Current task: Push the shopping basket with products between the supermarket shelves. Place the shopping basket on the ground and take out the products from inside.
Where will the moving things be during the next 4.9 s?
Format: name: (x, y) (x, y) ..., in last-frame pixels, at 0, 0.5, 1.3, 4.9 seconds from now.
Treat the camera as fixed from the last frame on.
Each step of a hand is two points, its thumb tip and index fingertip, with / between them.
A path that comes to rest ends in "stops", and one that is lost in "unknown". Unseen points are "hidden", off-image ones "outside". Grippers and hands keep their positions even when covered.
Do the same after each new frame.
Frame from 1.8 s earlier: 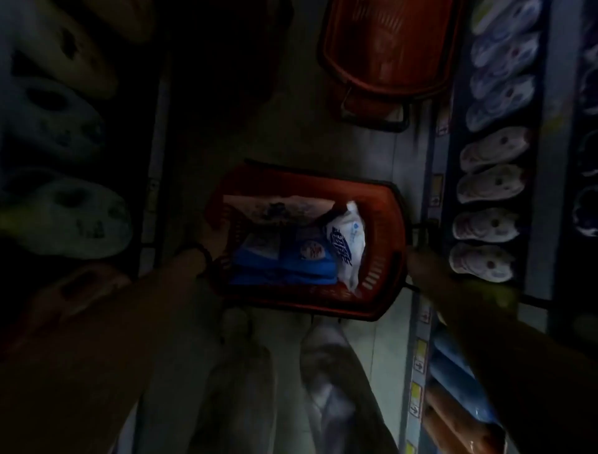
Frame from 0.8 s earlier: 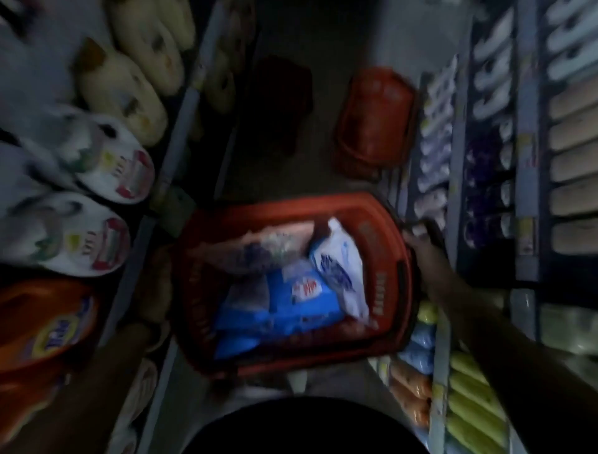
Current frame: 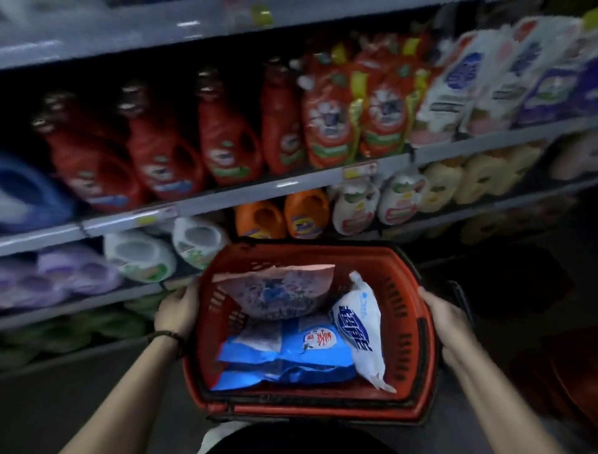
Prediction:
red shopping basket with products: (310, 330) (97, 407) outside hidden
left hand: (193, 274)/(201, 295) outside outside unknown
right hand: (415, 286)/(409, 306) (204, 296)/(216, 302) outside unknown

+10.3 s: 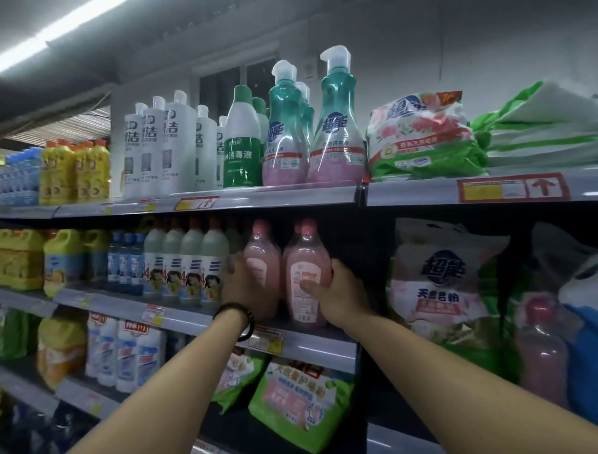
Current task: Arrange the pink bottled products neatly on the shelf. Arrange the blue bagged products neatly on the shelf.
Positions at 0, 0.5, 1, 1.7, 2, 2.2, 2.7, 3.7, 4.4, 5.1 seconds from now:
pink bottle: (262, 268) (251, 267) stops
pink bottle: (307, 274) (288, 272) stops
pink bottle: (542, 356) (542, 356) (542, 356) (542, 356) (543, 362) (531, 360) (507, 353) (340, 278) (327, 279) (327, 279)
blue and white detergent pouch: (581, 328) (581, 328) (581, 328) (581, 328) (581, 328) (581, 328) (581, 328) (581, 328) (581, 328) outside
left hand: (279, 286)/(242, 255) (269, 298)/(238, 256) (271, 303)/(230, 257) (456, 398)/(456, 379) (565, 435)/(509, 388) (575, 422)/(527, 384) (524, 392)/(504, 355) (349, 352)/(329, 356) (347, 349)/(329, 345) outside/(555, 407)
right hand: (301, 281)/(316, 270) (284, 290)/(303, 267) (289, 292)/(303, 272) (473, 364)/(478, 359) (572, 407)/(564, 392) outside/(549, 391) (544, 396)/(535, 370) (341, 304)/(354, 292) (355, 322)/(362, 300) outside

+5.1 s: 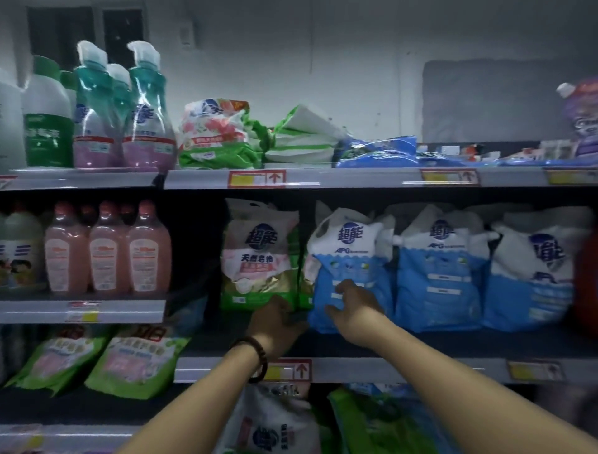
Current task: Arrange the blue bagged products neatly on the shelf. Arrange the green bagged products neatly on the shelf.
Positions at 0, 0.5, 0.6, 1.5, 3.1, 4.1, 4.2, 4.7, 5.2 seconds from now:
blue and white detergent pouch: (350, 270) (346, 272) (345, 272) (351, 284) (556, 277) (563, 278) stops
green and blue detergent bag: (385, 421) (385, 421) (385, 421) (385, 421) (385, 421) (385, 421) (385, 421) (385, 421) (391, 435)
left hand: (307, 323)/(290, 314) (358, 300)/(333, 272) (354, 298)/(335, 273) (340, 300)/(328, 283) (541, 321)/(506, 290) (419, 352)/(425, 348) (411, 354)/(417, 354) (375, 434)/(376, 433) outside/(373, 434)
right hand: (326, 302)/(337, 287) (373, 278)/(375, 277) (376, 271)/(377, 270) (407, 252)/(402, 261) (520, 292)/(554, 287) (505, 333)/(506, 325) (480, 336)/(478, 326) (404, 413)/(406, 425) (407, 447)/outside

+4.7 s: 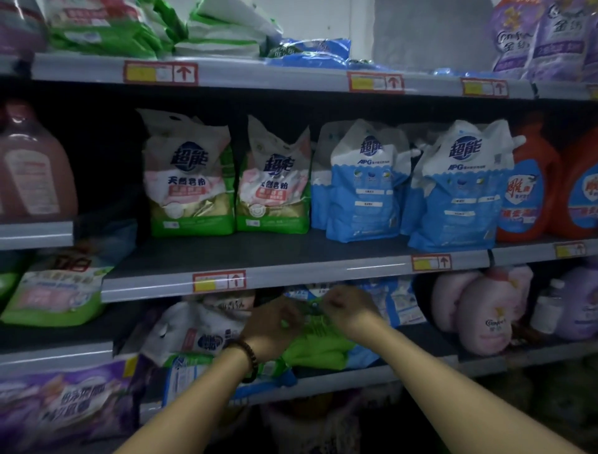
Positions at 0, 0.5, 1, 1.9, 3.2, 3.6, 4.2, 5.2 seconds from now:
green and blue detergent bag: (325, 344) (323, 326) (318, 333) (313, 383) outside outside outside outside
left hand: (299, 322)/(300, 321) (310, 358)/(303, 327) (317, 366)/(310, 336) (285, 357)/(276, 351) outside outside outside outside
right hand: (324, 304)/(325, 312) (330, 331)/(335, 343) (327, 320)/(330, 329) (330, 370)/(330, 355) outside/(43, 403) outside outside outside

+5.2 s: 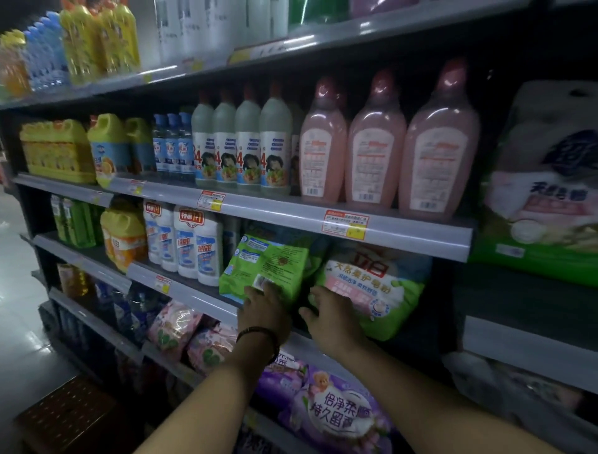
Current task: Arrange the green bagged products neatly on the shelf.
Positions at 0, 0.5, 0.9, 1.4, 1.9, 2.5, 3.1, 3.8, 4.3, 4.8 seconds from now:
green and blue detergent bag: outside outside outside outside outside outside outside outside (341, 368) (343, 310)
left hand: (281, 305)/(269, 289) (416, 395)/(406, 385) outside outside outside outside outside outside outside/(311, 402) (312, 305)/(307, 265)
right hand: (301, 307)/(311, 288) (426, 396)/(418, 370) outside outside outside outside unknown

